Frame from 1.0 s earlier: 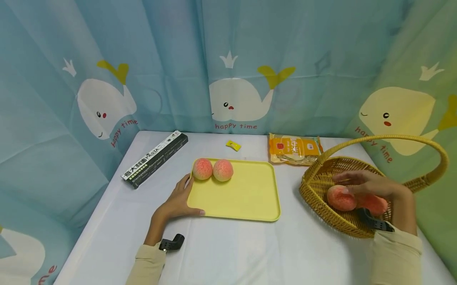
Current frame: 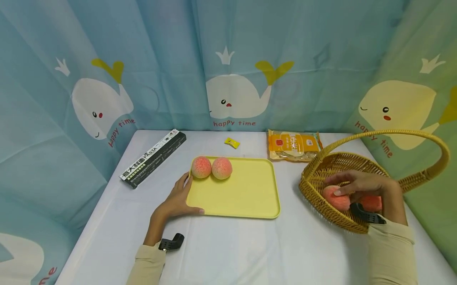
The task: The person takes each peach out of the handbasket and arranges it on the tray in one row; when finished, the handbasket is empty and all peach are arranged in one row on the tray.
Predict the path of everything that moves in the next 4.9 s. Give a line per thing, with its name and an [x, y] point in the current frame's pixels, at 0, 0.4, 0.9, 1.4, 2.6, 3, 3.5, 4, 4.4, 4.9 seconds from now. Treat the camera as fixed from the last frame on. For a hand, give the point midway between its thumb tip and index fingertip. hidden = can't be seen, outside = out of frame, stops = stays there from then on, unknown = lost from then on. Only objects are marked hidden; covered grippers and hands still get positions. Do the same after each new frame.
pink and yellow peach: [336, 197] [335, 198] [334, 198] [333, 197] [332, 189] [332, 181] [333, 175] stops
right hand: [340, 189] [339, 190] [339, 193] [336, 189] [335, 186] [336, 177] [340, 171] stops

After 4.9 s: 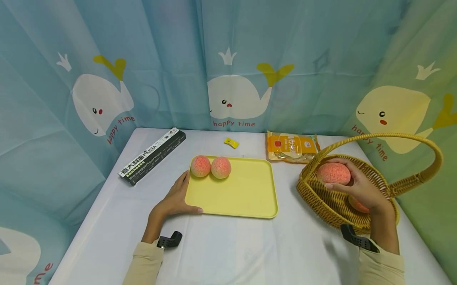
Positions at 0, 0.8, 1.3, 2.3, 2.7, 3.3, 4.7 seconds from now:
pink and yellow peach: [333, 176] [329, 186] [310, 187] [271, 172] [262, 171] [253, 171] [242, 170]
right hand: [338, 174] [332, 183] [314, 188] [275, 171] [266, 170] [257, 168] [251, 169]

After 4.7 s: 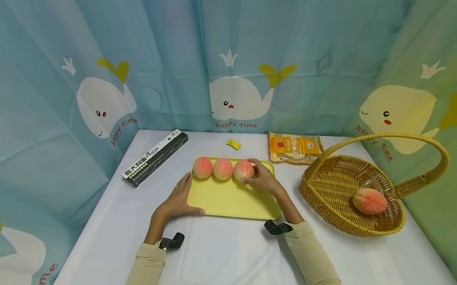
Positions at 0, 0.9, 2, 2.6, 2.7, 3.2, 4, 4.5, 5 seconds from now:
right hand: [253, 170] [253, 170] [255, 169] [260, 169] [260, 172] [272, 179] [331, 186] [360, 176] [370, 177]

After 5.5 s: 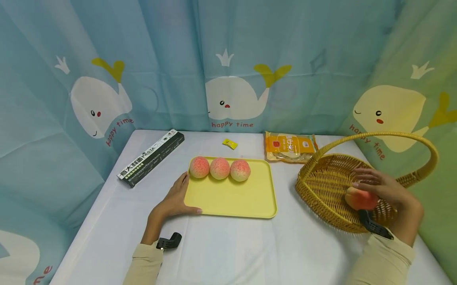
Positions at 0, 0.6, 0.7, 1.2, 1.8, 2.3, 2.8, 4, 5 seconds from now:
pink and yellow peach: [361, 197] [354, 197] [353, 197] [353, 199] [352, 196] [351, 184] [349, 176] [344, 180] [313, 187]
right hand: [364, 180] [356, 187] [355, 187] [356, 192] [356, 191] [355, 181] [350, 174] [346, 179] [316, 189]

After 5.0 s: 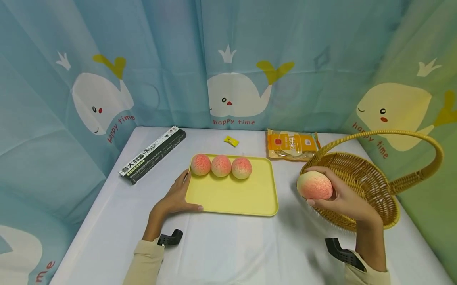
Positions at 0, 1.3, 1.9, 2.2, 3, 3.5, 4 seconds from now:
pink and yellow peach: [315, 186] [276, 165] [269, 167] [265, 167] stops
right hand: [318, 188] [280, 162] [275, 164] [272, 164] stops

